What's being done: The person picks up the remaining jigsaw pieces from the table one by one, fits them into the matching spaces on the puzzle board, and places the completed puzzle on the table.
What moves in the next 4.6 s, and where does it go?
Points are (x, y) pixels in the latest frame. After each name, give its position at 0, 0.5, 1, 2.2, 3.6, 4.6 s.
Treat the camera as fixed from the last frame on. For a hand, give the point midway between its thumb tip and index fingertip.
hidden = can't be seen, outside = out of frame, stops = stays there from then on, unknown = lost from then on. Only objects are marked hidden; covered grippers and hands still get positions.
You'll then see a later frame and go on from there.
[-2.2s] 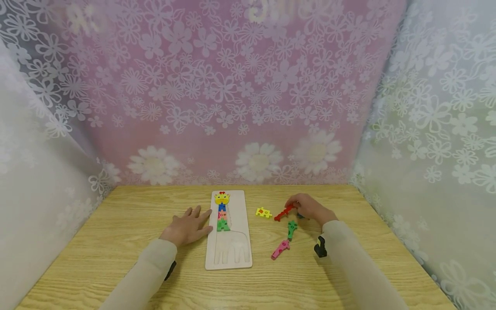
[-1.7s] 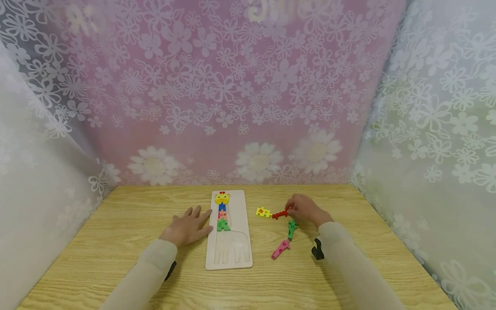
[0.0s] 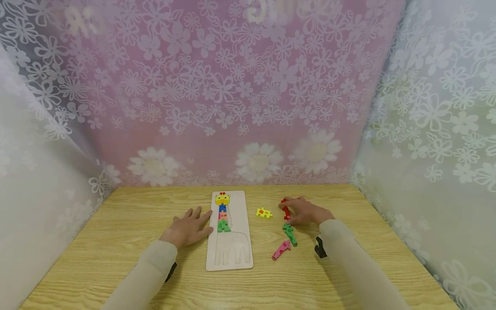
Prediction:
long red puzzle piece: (286, 210) (286, 210) (287, 211) (261, 211) (240, 213) (232, 215)
right hand: (287, 214) (288, 214) (288, 215) (263, 214) (241, 217) (233, 220)

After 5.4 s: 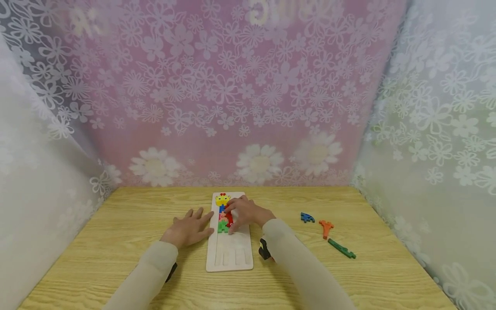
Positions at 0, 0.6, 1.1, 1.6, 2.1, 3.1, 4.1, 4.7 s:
right hand: (231, 222) (230, 221) (230, 221) (232, 220) (232, 219) (243, 209) (269, 216) (268, 218)

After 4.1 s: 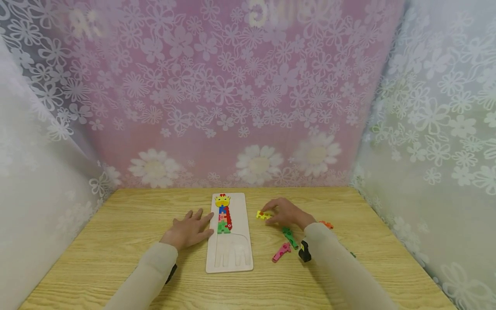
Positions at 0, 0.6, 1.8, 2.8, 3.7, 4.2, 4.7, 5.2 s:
yellow spotted puzzle piece: (263, 215) (263, 216) (247, 216) (232, 225) (229, 230) (224, 233) stops
right hand: (268, 217) (268, 218) (252, 217) (237, 227) (234, 232) (230, 235) stops

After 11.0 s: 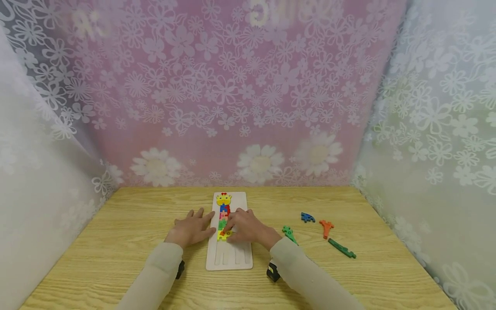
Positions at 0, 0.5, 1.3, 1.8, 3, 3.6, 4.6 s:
blue puzzle piece: (308, 218) (308, 218) (308, 218) hidden (307, 218) (304, 219) (278, 214)
right hand: (229, 237) (232, 233) (262, 225) (278, 225) (308, 219) (305, 219) (281, 214)

